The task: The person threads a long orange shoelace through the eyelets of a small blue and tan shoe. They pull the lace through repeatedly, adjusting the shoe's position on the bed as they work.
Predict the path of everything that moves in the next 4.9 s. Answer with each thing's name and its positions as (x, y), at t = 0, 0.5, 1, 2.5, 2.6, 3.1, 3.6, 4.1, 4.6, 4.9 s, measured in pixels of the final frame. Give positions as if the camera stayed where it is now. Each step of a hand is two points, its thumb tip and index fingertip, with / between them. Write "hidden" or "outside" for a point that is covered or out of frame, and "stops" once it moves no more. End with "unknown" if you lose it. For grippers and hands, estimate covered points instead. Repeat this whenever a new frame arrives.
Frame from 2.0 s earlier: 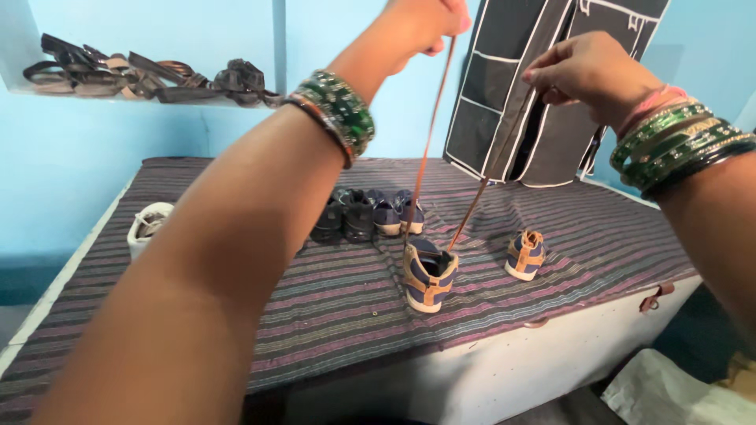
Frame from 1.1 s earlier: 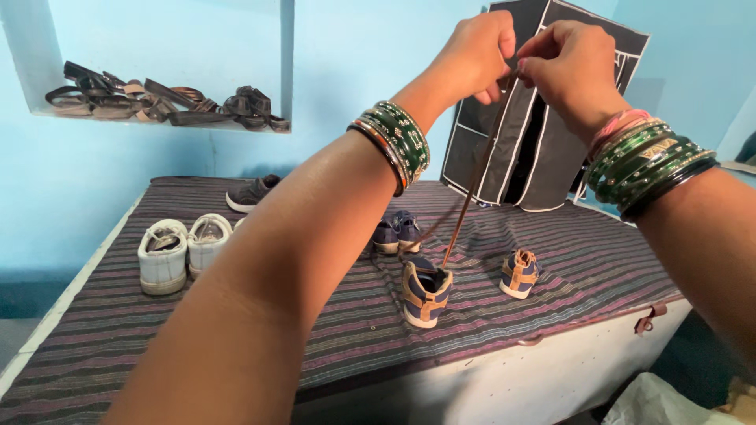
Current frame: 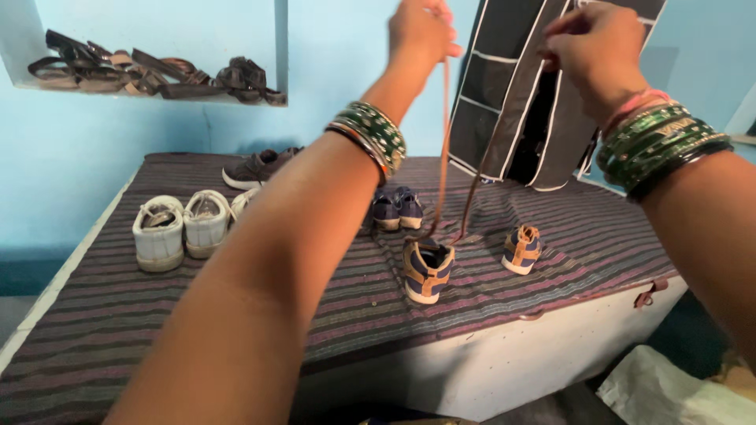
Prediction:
long orange shoelace: (455, 189) (469, 269) (377, 252) (370, 251) (384, 250) (462, 261) (464, 261) (464, 262) (456, 259) (457, 260)
left hand: (440, 18)/(445, 20) (385, 126)/(396, 130) (440, 246)/(437, 239) (437, 257)/(442, 246) (437, 253)/(441, 246) (436, 248)/(436, 246) (433, 247)/(435, 245) (434, 249)/(432, 247) (433, 249)/(433, 245) (428, 247)/(431, 240)
right hand: (553, 40)/(551, 35) (495, 170)/(492, 165) (457, 256)/(456, 251) (460, 244)/(458, 246) (477, 240)/(473, 242) (481, 238)/(482, 228) (481, 244)/(483, 245) (494, 247)/(497, 234) (456, 249)/(460, 250) (462, 260)/(464, 261)

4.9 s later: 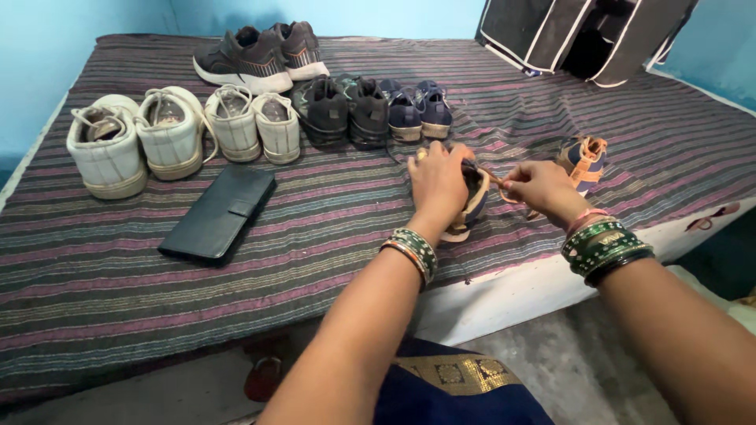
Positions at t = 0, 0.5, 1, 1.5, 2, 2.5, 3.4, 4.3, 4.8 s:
small blue and tan shoe: (470, 205) (467, 204) (468, 203) (466, 206) (466, 206) (466, 206) (440, 204) (440, 212) (439, 213)
long orange shoelace: (499, 184) (492, 175) (525, 149) (507, 209) (499, 110) (502, 208) (558, 208) stops
left hand: (464, 169)/(469, 159) (462, 170)/(464, 146) (470, 172)/(464, 147) (484, 161)/(489, 111) (440, 114)/(447, 109) (462, 149)/(463, 135) (425, 156)/(420, 158) (423, 158)/(421, 161) (431, 159)/(429, 164)
right hand: (505, 185)/(507, 185) (505, 159)/(501, 154) (663, 95)/(654, 101) (493, 144)/(489, 108) (559, 106)/(553, 91) (491, 140)/(483, 129) (455, 163)/(457, 159) (440, 174)/(445, 172) (437, 173)/(443, 169)

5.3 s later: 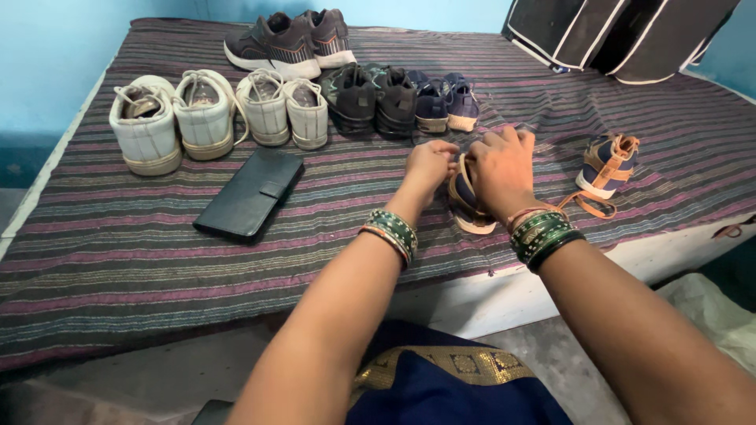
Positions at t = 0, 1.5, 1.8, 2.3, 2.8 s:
small blue and tan shoe: (469, 196) (482, 193) stops
long orange shoelace: (586, 204) (436, 143) (431, 150) (436, 154) (393, 132)
left hand: (452, 147)/(463, 146) (389, 127)/(394, 128) (377, 133)/(371, 123) (409, 146)/(408, 147) (305, 92)/(305, 95)
right hand: (467, 158)/(473, 157) (474, 167)/(491, 155) (480, 173)/(494, 150) (501, 162)/(514, 156) (510, 166)/(509, 171)

